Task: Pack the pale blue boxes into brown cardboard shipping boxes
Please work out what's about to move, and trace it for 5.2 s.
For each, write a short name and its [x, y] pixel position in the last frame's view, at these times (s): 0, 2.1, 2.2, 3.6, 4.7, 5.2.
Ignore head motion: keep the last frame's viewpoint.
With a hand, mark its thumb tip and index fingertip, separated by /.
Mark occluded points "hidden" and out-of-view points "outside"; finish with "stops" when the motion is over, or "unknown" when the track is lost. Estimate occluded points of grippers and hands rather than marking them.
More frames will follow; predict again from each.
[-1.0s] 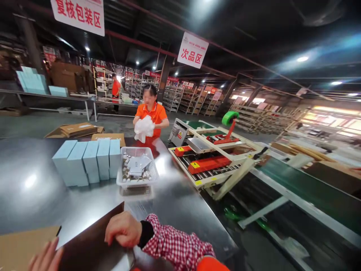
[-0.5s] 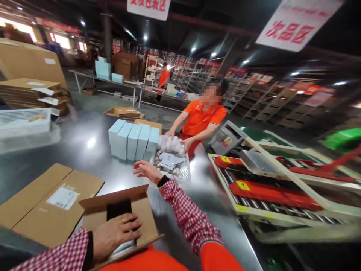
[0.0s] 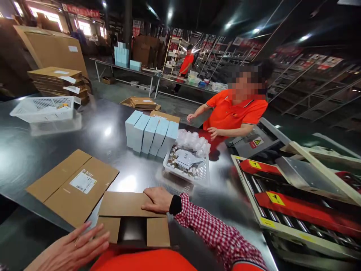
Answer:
brown cardboard shipping box: [134, 222] hidden [121, 190] hidden [167, 216] [162, 223]
pair of pale blue boxes: [167, 132] [131, 223] [134, 223] [162, 232] stops
white printed sachets: hidden hidden hidden [191, 158] [164, 218] [164, 218]
right hand: [140, 207]/[146, 200] [161, 234]/[150, 231] [160, 237]/[149, 232] [191, 168]/[186, 162] [185, 173]/[186, 173] [191, 172]/[193, 176]

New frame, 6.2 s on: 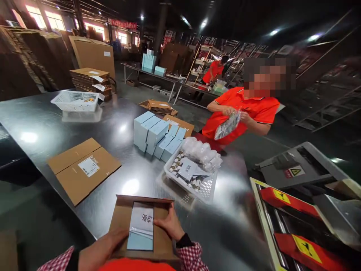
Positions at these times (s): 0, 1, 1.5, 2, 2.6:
brown cardboard shipping box: [141, 230] [232, 239] [263, 225] [289, 212] hidden
brown cardboard shipping box: [83, 169] hidden hidden [85, 165] [88, 179]
left hand: [121, 259]/[133, 231] [174, 211]/[171, 211] unknown
right hand: [155, 221]/[160, 199] [197, 247]/[208, 229] unknown

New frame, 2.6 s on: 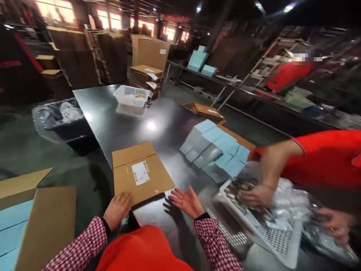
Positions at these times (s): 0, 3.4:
brown cardboard shipping box: [140, 175] [163, 157]
right hand: [184, 186]/[174, 192] [194, 179]/[184, 177]

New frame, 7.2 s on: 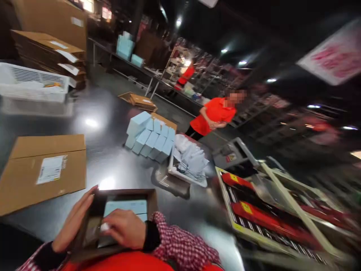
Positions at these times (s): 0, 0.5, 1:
brown cardboard shipping box: [118, 222] [149, 228] [174, 232]
right hand: [98, 240]/[98, 228] [198, 175]/[198, 175] [202, 179]/[196, 175]

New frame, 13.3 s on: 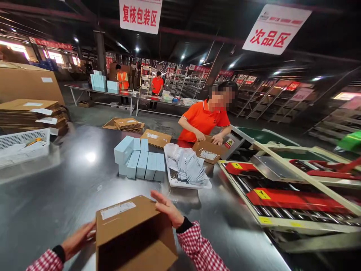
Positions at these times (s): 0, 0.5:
brown cardboard shipping box: [134, 235] [118, 220]
left hand: [95, 213]/[105, 219] [89, 205]/[92, 201]
right hand: [156, 204]/[150, 195] [144, 178]/[146, 165]

